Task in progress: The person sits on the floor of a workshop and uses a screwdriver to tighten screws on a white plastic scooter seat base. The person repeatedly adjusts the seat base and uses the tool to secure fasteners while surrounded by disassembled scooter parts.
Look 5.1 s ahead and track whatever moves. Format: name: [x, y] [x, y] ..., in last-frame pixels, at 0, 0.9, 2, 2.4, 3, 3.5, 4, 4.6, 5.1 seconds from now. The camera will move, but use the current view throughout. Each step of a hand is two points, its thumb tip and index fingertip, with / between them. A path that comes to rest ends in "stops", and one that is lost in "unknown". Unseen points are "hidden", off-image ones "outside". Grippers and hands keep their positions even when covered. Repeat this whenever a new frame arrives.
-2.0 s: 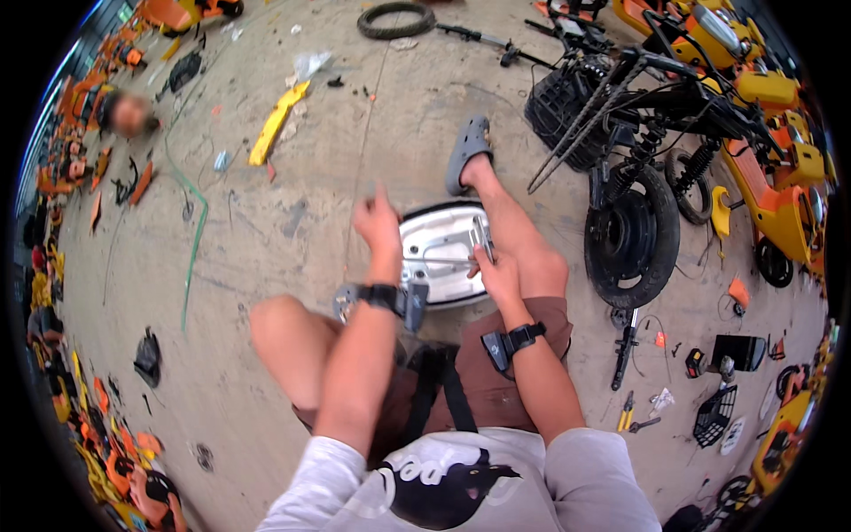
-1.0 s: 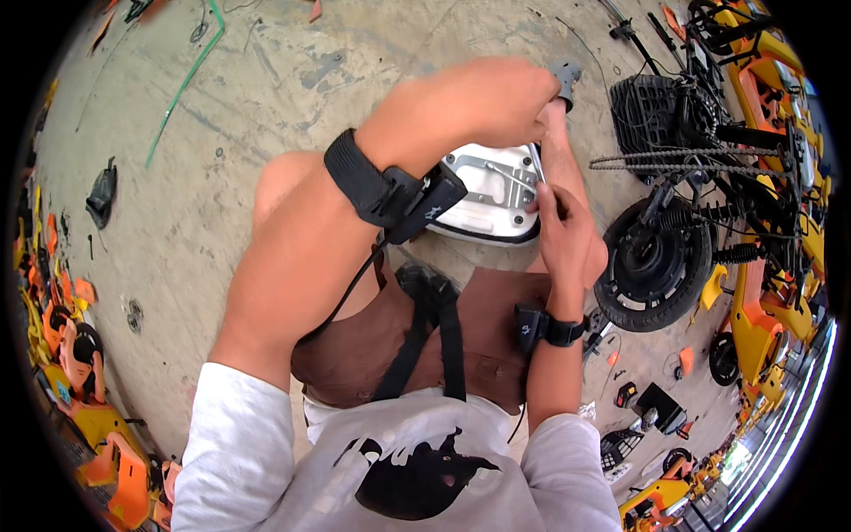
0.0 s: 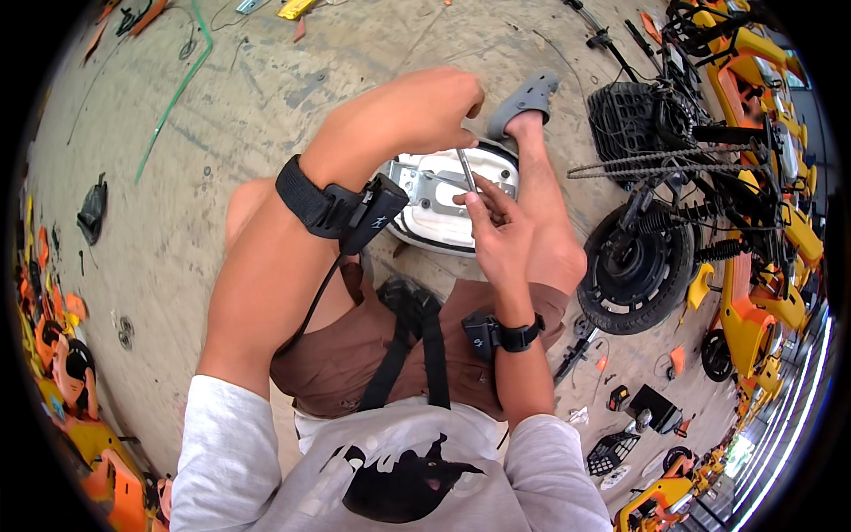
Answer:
silver T-handle socket wrench: [465, 168] [454, 164] [471, 171] [468, 178] [480, 181] [488, 164] [449, 122] [433, 120] [441, 140]
left hand: [470, 139]/[465, 111] [460, 143]/[453, 111] [448, 165]/[447, 149] [450, 169]/[447, 157] [468, 180]/[454, 165] [474, 177]/[461, 163] [450, 155]/[463, 108] [419, 146]/[433, 128] [429, 148]/[419, 130]
right hand: [470, 196]/[472, 178] [459, 188]/[461, 172] [477, 178]/[489, 164] [496, 195]/[498, 180] [500, 190]/[509, 177] [489, 191]/[487, 181] [448, 212]/[453, 205] stops

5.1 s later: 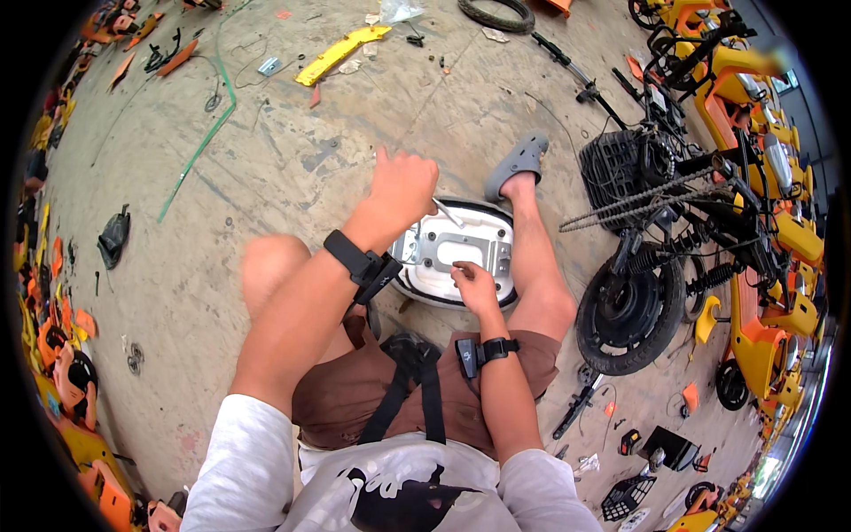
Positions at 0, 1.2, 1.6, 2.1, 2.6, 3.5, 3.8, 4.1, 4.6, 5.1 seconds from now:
silver T-handle socket wrench: [436, 203] [442, 209] [444, 173] [429, 182] [450, 179] [448, 203] [457, 191] [464, 188] [459, 193] [453, 199]
left hand: [426, 210]/[417, 195] [435, 212]/[423, 199] [430, 195]/[429, 183] [425, 209]/[427, 207] [439, 197]/[436, 190] [442, 199]/[434, 192] [446, 195]/[439, 192] [456, 195]/[449, 201] [478, 227]/[468, 221] [461, 229]/[457, 231]
right hand: [453, 269]/[454, 265] [455, 273]/[456, 267] [461, 272]/[459, 266] [472, 274]/[467, 264] [466, 252]/[460, 244] [475, 254]/[489, 233] [497, 287]/[512, 266] [495, 322]/[498, 300] [505, 229]/[513, 191] [462, 234]/[461, 207]

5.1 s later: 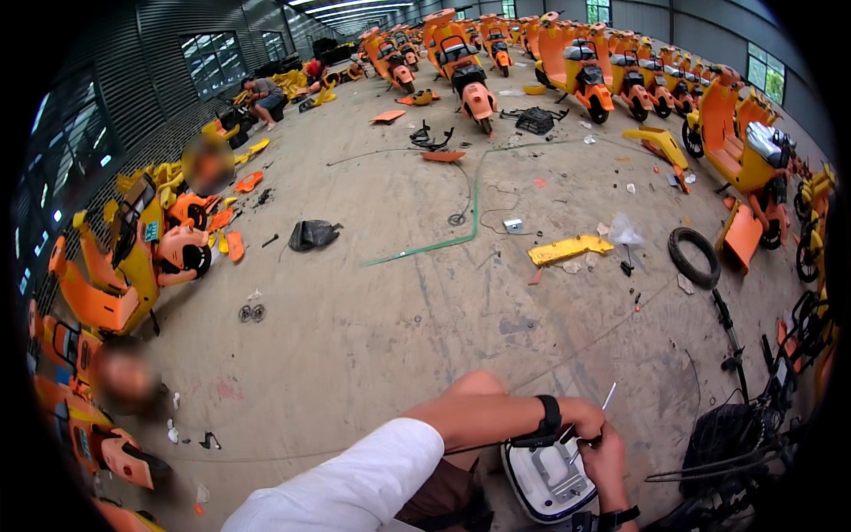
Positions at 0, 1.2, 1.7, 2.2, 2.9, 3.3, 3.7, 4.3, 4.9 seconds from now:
silver T-handle socket wrench: [596, 415] [580, 410] [583, 405] [593, 396] [587, 399] [582, 412] [589, 402] [586, 408] [593, 407]
left hand: [587, 438]/[583, 438] [578, 405]/[575, 401] [580, 407]/[588, 395] [579, 407]/[595, 394] [582, 408]/[576, 398] [576, 415]/[571, 406] [570, 410]/[565, 408] [582, 407]/[584, 403] [571, 417]/[567, 408]
right hand: [584, 442]/[595, 423] [586, 427]/[600, 394] [590, 420]/[590, 416] [582, 427]/[583, 423] [579, 423]/[584, 418] [589, 422]/[595, 415] [580, 425]/[584, 415] [580, 428]/[578, 430] [579, 425]/[583, 420]

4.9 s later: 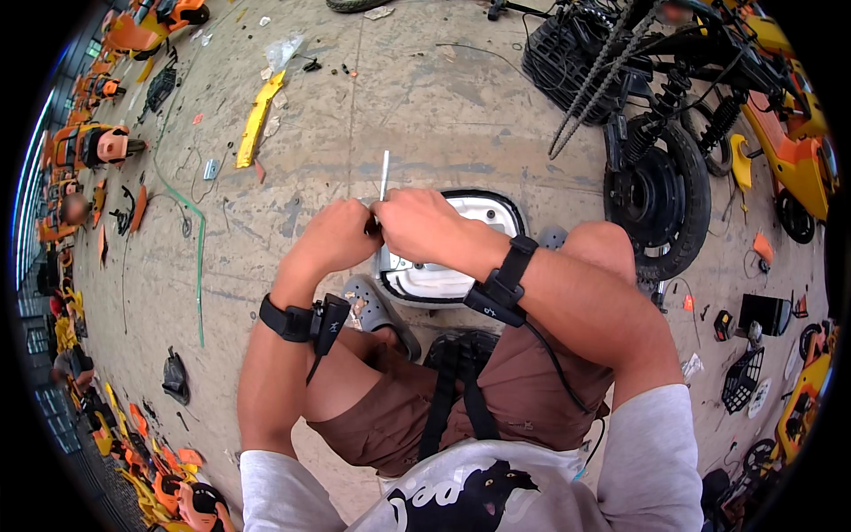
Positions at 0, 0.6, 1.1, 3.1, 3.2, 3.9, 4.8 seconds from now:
silver T-handle socket wrench: [380, 202] [368, 215] [366, 214] [368, 206] [365, 204] [350, 226] [373, 237]
left hand: [374, 237]/[364, 235] [358, 219]/[361, 209] [359, 226]/[359, 216] [367, 222]/[360, 207] [364, 217]/[360, 200] [345, 238]/[348, 227] [361, 250]/[372, 235]
right hand: [392, 229]/[392, 219] [394, 242]/[391, 235] [400, 233]/[382, 227] [412, 213]/[431, 211] [412, 213]/[431, 210] [417, 221]/[419, 211] [427, 239]/[411, 222]

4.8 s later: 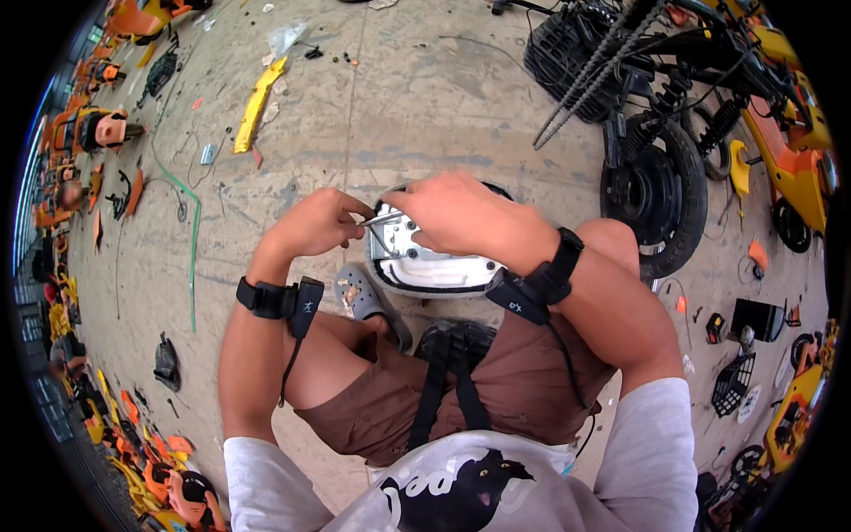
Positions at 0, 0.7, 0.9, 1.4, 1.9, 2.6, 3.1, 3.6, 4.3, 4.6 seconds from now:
right hand: [423, 226]/[407, 208] [431, 229]/[426, 230] [431, 227]/[422, 228] [429, 225]/[417, 225] [431, 224]/[416, 224] [429, 226]/[422, 227] [431, 230]/[426, 228] stops

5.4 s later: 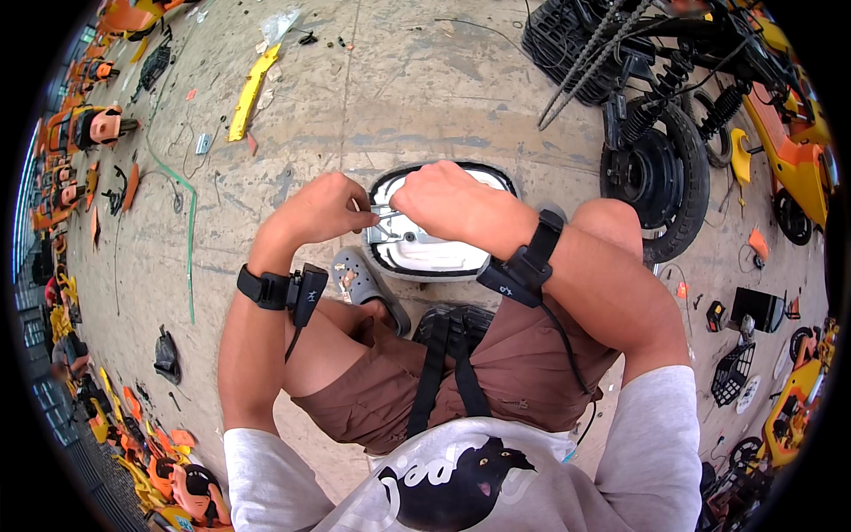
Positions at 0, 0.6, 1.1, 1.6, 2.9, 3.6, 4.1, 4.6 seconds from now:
silver T-handle socket wrench: [379, 217] [377, 209] [380, 208] [380, 202] [367, 211] [363, 203] [370, 231] [367, 228]
left hand: [374, 221]/[363, 218] [378, 219]/[353, 219] [375, 215]/[354, 215] [379, 209]/[367, 202] [363, 219]/[366, 210] [359, 210]/[348, 203] [377, 220]/[366, 197] [367, 224]/[365, 184]
right hand: [426, 210]/[423, 209] [419, 204]/[416, 203] [412, 196]/[411, 196] [405, 184]/[401, 181] [376, 241]/[396, 200] [390, 227]/[386, 209] [383, 202]/[379, 191] [386, 209]/[380, 188]

